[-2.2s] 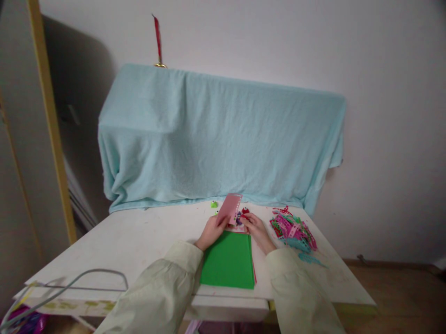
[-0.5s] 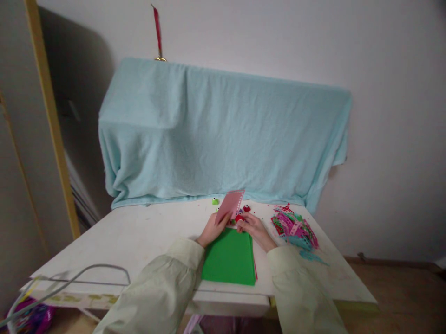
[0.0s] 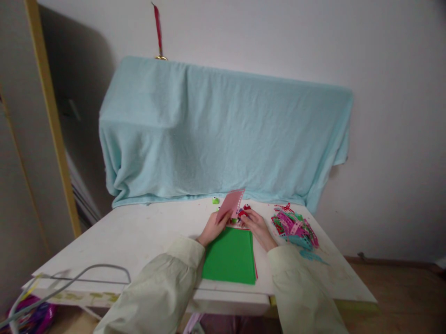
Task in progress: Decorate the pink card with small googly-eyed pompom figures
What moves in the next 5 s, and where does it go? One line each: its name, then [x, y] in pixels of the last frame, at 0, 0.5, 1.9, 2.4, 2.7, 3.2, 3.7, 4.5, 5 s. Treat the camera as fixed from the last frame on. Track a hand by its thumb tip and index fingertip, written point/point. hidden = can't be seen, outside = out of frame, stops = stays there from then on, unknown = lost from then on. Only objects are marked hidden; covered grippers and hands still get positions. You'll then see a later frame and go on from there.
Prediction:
pink card with punched edge: [231, 203] [231, 204] [236, 210] [238, 212] [238, 211] [239, 212] [240, 214] [238, 216] [241, 229]
small red googly-eyed figure: [242, 213] [241, 216] [239, 223] stops
left hand: [231, 212]/[230, 223] [231, 212]/[231, 222] [234, 218]/[239, 216] [235, 220]/[238, 223] [235, 219]/[237, 223] [235, 219]/[239, 221] [234, 222]/[237, 224] [236, 223]/[237, 225] [234, 227]/[234, 227]
right hand: [244, 217]/[244, 213] [241, 220]/[241, 215] [236, 229]/[235, 227] [238, 223]/[237, 233] [236, 231]/[236, 231] stops

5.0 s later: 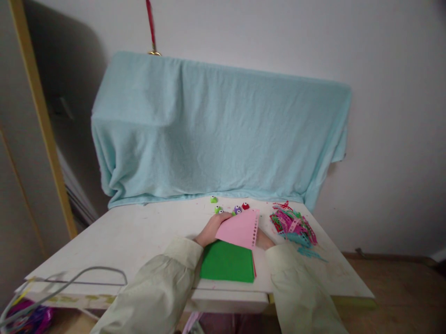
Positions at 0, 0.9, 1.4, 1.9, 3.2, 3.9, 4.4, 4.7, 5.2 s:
pink card with punched edge: [239, 228] [230, 209] [230, 208] [228, 206] hidden [232, 209] stops
left hand: [233, 226]/[232, 226] [234, 218]/[234, 229] stops

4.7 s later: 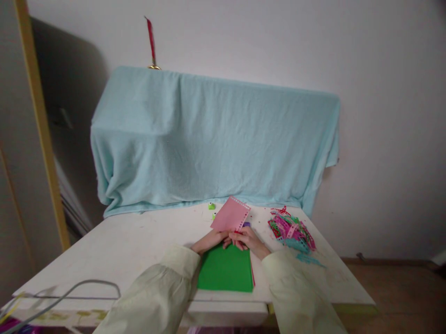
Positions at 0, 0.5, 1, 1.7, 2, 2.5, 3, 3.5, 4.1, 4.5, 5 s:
right hand: [232, 235]/[234, 244] [231, 234]/[233, 244] [230, 234]/[231, 238] [232, 232]/[229, 233] [232, 232]/[230, 234] [232, 232]/[230, 234] [232, 233]/[231, 235] [231, 236]/[231, 236] [231, 234]/[234, 241] stops

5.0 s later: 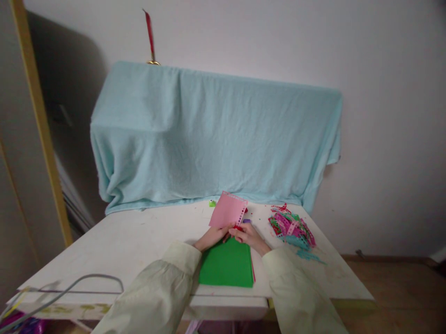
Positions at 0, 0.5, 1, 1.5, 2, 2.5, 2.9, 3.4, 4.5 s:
left hand: [233, 223]/[230, 237] [233, 222]/[230, 237] [233, 223]/[231, 237] [233, 223]/[231, 236] [232, 221]/[231, 234] [235, 220]/[233, 225] [232, 219]/[229, 232] [232, 220]/[230, 233] unknown
right hand: [231, 231]/[232, 237] [232, 230]/[231, 235] [232, 230]/[233, 237] [232, 229]/[232, 236] [232, 229]/[230, 235] [236, 224]/[233, 227] [238, 221]/[237, 228] [240, 218]/[238, 228] [239, 220]/[237, 225]

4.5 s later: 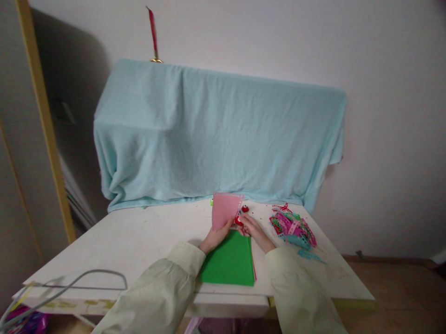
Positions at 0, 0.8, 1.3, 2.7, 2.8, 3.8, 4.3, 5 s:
right hand: [241, 219]/[238, 223] [240, 218]/[237, 216] stops

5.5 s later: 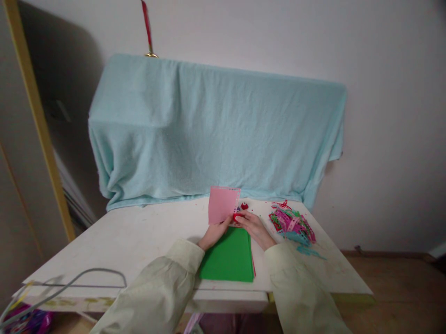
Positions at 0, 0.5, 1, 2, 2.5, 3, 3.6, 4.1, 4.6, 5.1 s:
pink card with punched edge: [223, 204] [222, 203] [225, 209] [223, 207] [210, 203] [222, 210] [219, 206] stops
small red googly-eyed figure: [238, 217] [236, 216] [239, 219] [238, 221] [250, 211] [248, 217] [242, 220] [242, 220] [247, 221] [252, 222]
left hand: [232, 216]/[231, 226] [231, 214]/[229, 226] [238, 220]/[236, 208] [233, 216]/[233, 225] [224, 208]/[224, 223] [238, 220]/[240, 223] [237, 224]/[240, 220] stops
right hand: [239, 219]/[236, 215] [240, 215]/[239, 211] [240, 218]/[239, 212] [237, 219]/[237, 218] [257, 205]/[251, 208] [249, 208]/[244, 215] [246, 210]/[239, 218] [244, 211]/[238, 219] unknown

